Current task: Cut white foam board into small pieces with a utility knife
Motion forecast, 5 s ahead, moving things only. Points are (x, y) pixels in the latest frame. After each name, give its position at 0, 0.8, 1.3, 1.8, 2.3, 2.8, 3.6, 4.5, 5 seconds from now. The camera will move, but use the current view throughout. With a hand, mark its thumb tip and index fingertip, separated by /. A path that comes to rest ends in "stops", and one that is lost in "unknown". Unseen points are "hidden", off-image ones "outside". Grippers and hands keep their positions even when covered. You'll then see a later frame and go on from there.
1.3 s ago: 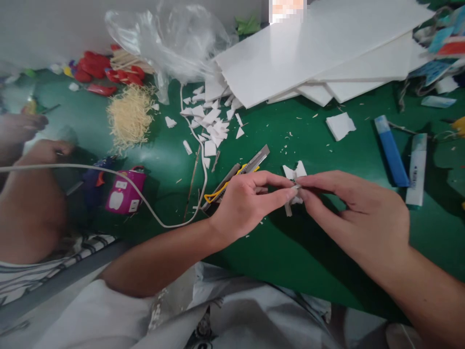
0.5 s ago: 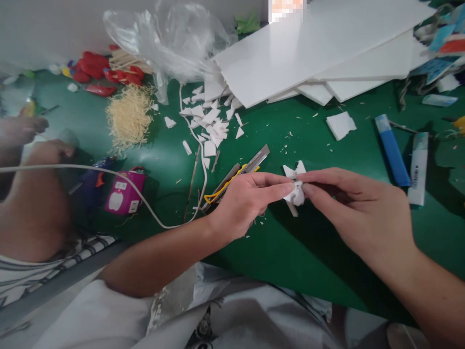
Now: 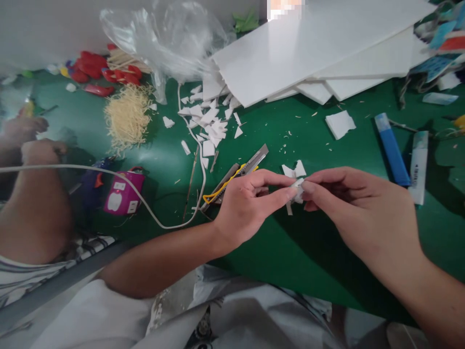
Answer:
small white foam triangle with teal dotted face: (298, 188) (299, 186) (301, 187) (299, 189) (301, 191) (297, 196) (291, 198) (300, 200) (291, 203)
left hand: (297, 191)/(297, 187) (297, 193)/(297, 189) (298, 196)/(302, 187) (286, 190)/(303, 187) (267, 176)/(279, 179) (286, 202)/(309, 169) (287, 202)/(310, 160) (294, 200)/(294, 200) (293, 191)/(301, 172)
right hand: (303, 183)/(303, 187) (302, 187)/(301, 189) (303, 187)/(304, 186) (301, 187)/(300, 183) (299, 196)/(298, 193) (297, 202)/(282, 195) (294, 206)/(289, 210) (309, 192)/(306, 202) (296, 212)/(285, 220)

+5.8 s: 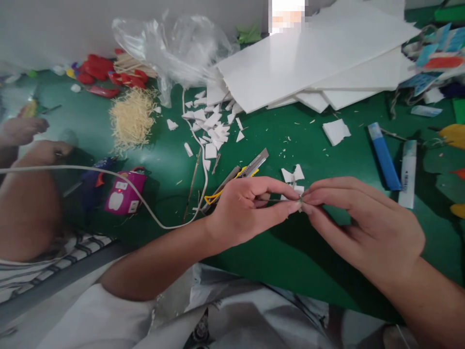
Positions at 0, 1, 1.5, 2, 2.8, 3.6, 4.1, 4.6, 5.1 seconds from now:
small white foam triangle with teal dotted face: (300, 204) (302, 204) (302, 200) (300, 193) (301, 199) stops
thin twine string: (280, 201) (279, 203) (292, 206) hidden hidden hidden hidden hidden hidden
left hand: (300, 206)/(297, 204) (303, 210)/(299, 205) (300, 195)/(290, 198) (307, 201)/(295, 201) (310, 205)/(294, 206) (311, 214)/(301, 215) (306, 207)/(294, 207) (301, 202)/(292, 202) (305, 219)/(302, 221)
right hand: (308, 202)/(303, 211) (314, 204)/(289, 201) (308, 201)/(301, 182) (314, 198)/(290, 196) (310, 199)/(291, 195) (310, 202)/(300, 193) (307, 200)/(291, 196) (311, 196)/(291, 191) (308, 207)/(300, 192)

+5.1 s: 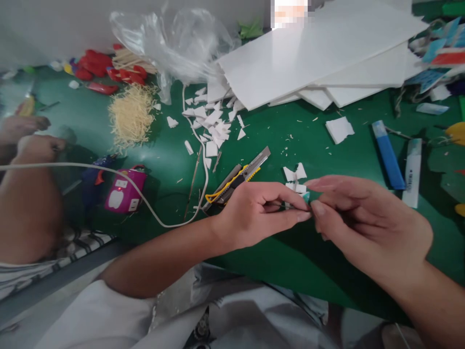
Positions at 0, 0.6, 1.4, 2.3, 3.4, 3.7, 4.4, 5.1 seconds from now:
small white foam triangle with teal dotted face: (306, 198) (300, 195) (303, 187) (299, 187) (298, 186) (298, 187) (298, 189) (295, 190)
left hand: (308, 218)/(305, 220) (293, 192)/(292, 197) (288, 190)/(285, 195) (285, 192)/(280, 199) (286, 190)/(281, 196) (285, 190)/(280, 196) (287, 189)/(283, 195) (288, 188)/(284, 194)
right hand: (311, 206)/(304, 190) (292, 201)/(311, 193) (310, 192)/(308, 179) (306, 191)/(300, 184) (305, 192)/(298, 180) (305, 192)/(297, 183) (305, 193)/(296, 179) (302, 199)/(289, 186)

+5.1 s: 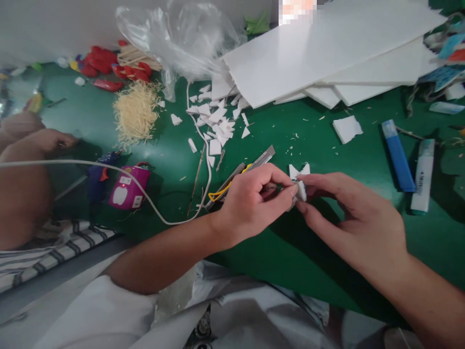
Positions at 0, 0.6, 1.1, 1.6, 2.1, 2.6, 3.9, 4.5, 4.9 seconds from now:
small white foam triangle with teal dotted face: (300, 191) (304, 196) (304, 198) (301, 198) (305, 201) (304, 204) (296, 200) stops
thin twine string: hidden hidden hidden hidden hidden (308, 199) (314, 192) (317, 199) (316, 200)
left hand: (293, 188)/(289, 194) (302, 196)/(295, 199) (303, 198)/(296, 198) (302, 194)/(295, 197) (304, 198)/(297, 200) (300, 204)/(295, 204) (293, 195)/(293, 189) (296, 201)/(303, 191) (296, 200)/(305, 196)
right hand: (307, 200)/(295, 186) (319, 193)/(303, 188) (322, 196)/(300, 185) (319, 198)/(289, 185) (322, 198)/(288, 184) (318, 200)/(300, 175) (331, 186)/(341, 196) (338, 185)/(343, 192) (330, 183)/(334, 191)

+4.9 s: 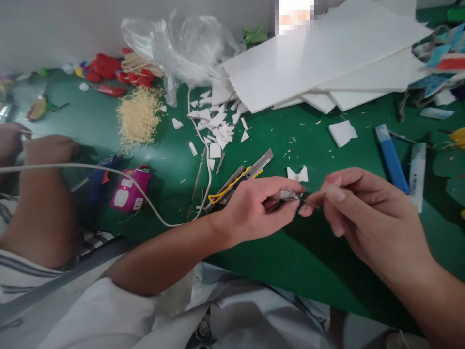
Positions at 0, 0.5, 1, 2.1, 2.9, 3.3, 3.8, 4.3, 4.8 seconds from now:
small white foam triangle with teal dotted face: (296, 200) (292, 194) (301, 197) (296, 190) (302, 183) (312, 187) (319, 193) (329, 197) (326, 197)
thin twine string: (312, 202) (313, 198) (274, 198) (283, 205) (332, 183) (301, 171) (288, 182) (341, 188) (340, 188)
left hand: (293, 201)/(302, 198) (295, 198)/(295, 191) (277, 198)/(298, 187) (305, 184)/(300, 184) (296, 188)/(289, 189) (237, 157)/(228, 177) (217, 129)/(203, 154) (267, 168)/(241, 193) (298, 207)/(291, 208)
right hand: (325, 185)/(329, 193) (341, 185)/(349, 191) (299, 210)/(307, 214) (300, 210)/(304, 201) (348, 172)/(360, 186) (362, 171)/(365, 180) (379, 167)/(374, 175) (388, 166)/(383, 175) (383, 171)/(375, 178)

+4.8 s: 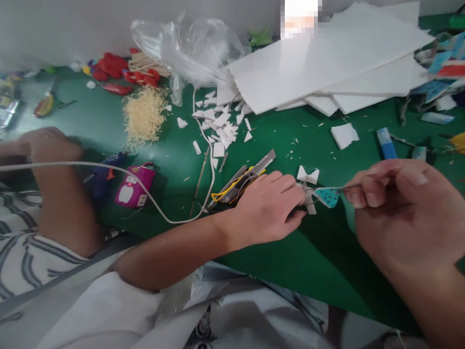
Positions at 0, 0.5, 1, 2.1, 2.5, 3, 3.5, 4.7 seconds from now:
small white foam triangle with teal dotted face: (328, 197) (325, 198) (329, 198) (320, 198) (308, 201) stops
thin twine string: (341, 188) (339, 189) (347, 191) (327, 192) (319, 194) (319, 190) hidden (326, 194)
left hand: (300, 207)/(293, 208) (296, 202)/(296, 209) (294, 194)/(298, 192) (306, 187)/(295, 194) (304, 189)/(293, 192) (311, 201)/(300, 203) (312, 203)/(303, 205) (305, 208)/(318, 197)
right hand: (384, 172)/(376, 178) (345, 176)/(342, 178) (359, 173)/(354, 169) (346, 195)/(333, 179) (340, 203)/(331, 178) (315, 196)/(328, 189) (303, 201)/(309, 199) (334, 192)/(346, 193)

